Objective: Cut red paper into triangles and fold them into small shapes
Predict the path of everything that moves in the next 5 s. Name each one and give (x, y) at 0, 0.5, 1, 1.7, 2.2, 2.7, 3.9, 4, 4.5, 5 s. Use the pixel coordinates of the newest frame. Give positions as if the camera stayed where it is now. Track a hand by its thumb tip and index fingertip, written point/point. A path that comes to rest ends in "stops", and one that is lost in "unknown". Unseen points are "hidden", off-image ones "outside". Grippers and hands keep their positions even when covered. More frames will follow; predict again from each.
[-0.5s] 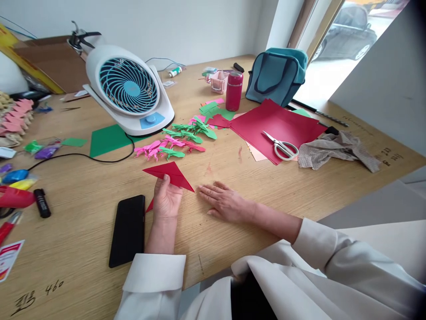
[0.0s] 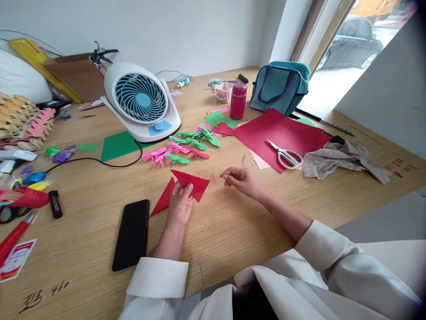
red folded paper triangle: (193, 185) (205, 183) (215, 180) (229, 162) (227, 157) stops
red folded paper triangle: (164, 198) (164, 198) (164, 198) (171, 192) (169, 189) (195, 189) (212, 198) (214, 198) stops
left hand: (193, 185)/(188, 179) (202, 186)/(197, 187) (209, 191)/(203, 197) (169, 183)/(169, 179) (168, 192)/(164, 185) (197, 193)/(192, 183) (218, 200)/(216, 192) (223, 206)/(219, 193) (214, 202)/(221, 198) (215, 202)/(220, 202)
right hand: (224, 175)/(221, 178) (210, 193)/(217, 194) (222, 176)/(229, 181) (242, 159)/(244, 155) (250, 158)/(253, 148) (237, 167)/(234, 165) (219, 190)/(219, 191) (220, 188)/(220, 189) (225, 190)/(222, 194) (227, 199)/(225, 200)

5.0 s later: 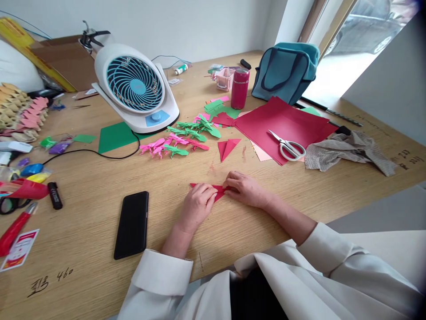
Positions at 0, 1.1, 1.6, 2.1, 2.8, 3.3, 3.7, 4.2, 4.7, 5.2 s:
left hand: (214, 193)/(219, 194) (207, 188)/(207, 190) (206, 187)/(206, 190) (206, 187)/(205, 191) (205, 187)/(204, 190) (204, 188)/(203, 186) (213, 201)/(218, 188) (213, 202)/(217, 188) stops
right hand: (226, 191)/(224, 192) (224, 187)/(228, 190) (223, 187)/(228, 189) (222, 186)/(227, 189) (223, 193)/(216, 189) (222, 193)/(215, 189) (221, 193)/(217, 191) (221, 193)/(217, 191) (234, 198)/(225, 192) (237, 196)/(230, 192)

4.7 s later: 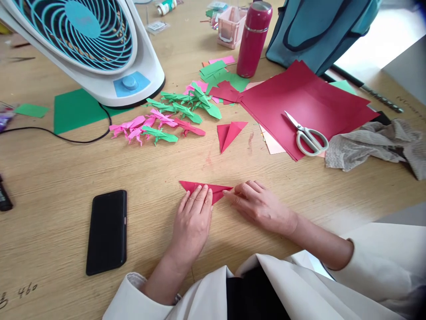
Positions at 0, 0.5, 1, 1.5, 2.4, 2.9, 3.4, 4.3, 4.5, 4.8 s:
red folded paper triangle: (208, 190) (210, 191) (207, 190) (207, 190) (206, 187) (205, 188) (188, 189) stops
left hand: (209, 206)/(215, 191) (207, 208)/(216, 190) (206, 209)/(218, 190) (205, 210)/(222, 189) (225, 188)/(225, 186) (224, 184)/(223, 188) stops
right hand: (235, 203)/(224, 195) (239, 201)/(231, 195) (240, 198)/(231, 195) (244, 196)/(229, 188) (241, 196)/(227, 188) (241, 197)/(227, 189) (240, 197)/(227, 187) stops

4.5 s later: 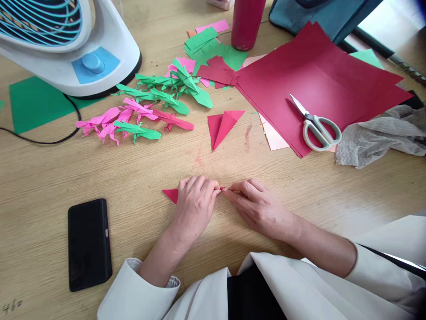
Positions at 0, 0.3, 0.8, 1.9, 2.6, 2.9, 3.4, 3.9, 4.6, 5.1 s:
red folded paper triangle: (173, 195) (173, 195) (173, 195) (174, 197) (173, 196) (173, 196) (173, 196) (211, 195) (204, 198) (199, 201)
left hand: (219, 190)/(217, 193) (218, 189)/(218, 192) (218, 189)/(218, 192) (219, 188)/(220, 189) (215, 188)/(219, 190) (213, 190)/(219, 189) (214, 189)/(220, 188) (207, 189)/(212, 184) (197, 190)/(201, 187) (197, 190)/(190, 187)

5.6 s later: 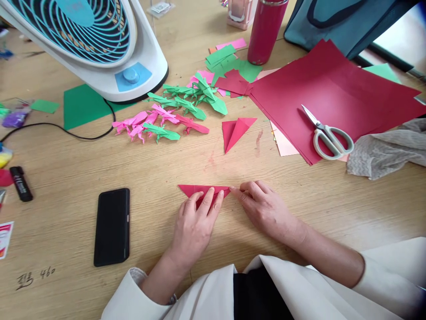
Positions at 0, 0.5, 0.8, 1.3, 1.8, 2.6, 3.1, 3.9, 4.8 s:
left hand: (209, 210)/(222, 193) (214, 211)/(224, 192) (214, 211)/(225, 191) (217, 208)/(231, 189) (217, 208)/(230, 188) (220, 211)/(228, 190) (219, 212)/(225, 191) (216, 217)/(215, 196) (204, 224)/(196, 202)

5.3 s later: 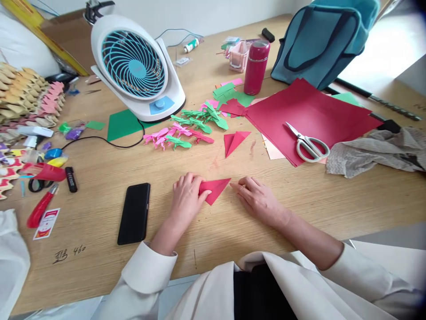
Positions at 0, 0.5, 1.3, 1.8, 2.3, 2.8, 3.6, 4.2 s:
red folded paper triangle: (213, 189) (224, 199) (214, 180) (213, 185) (213, 193) (212, 193) (214, 173) (204, 172)
left hand: (207, 190)/(205, 183) (217, 198)/(222, 190) (215, 168)/(213, 171) (218, 175)/(215, 178) (219, 177)/(215, 182) (204, 165)/(207, 173) (219, 176)/(216, 178) (200, 166)/(196, 174)
right hand: (239, 194)/(230, 187) (232, 195)/(232, 193) (215, 172)/(222, 182) (216, 184)/(226, 190) (216, 189)/(230, 192) (216, 190)/(230, 193) (215, 186)/(217, 187) (216, 189)/(224, 190)

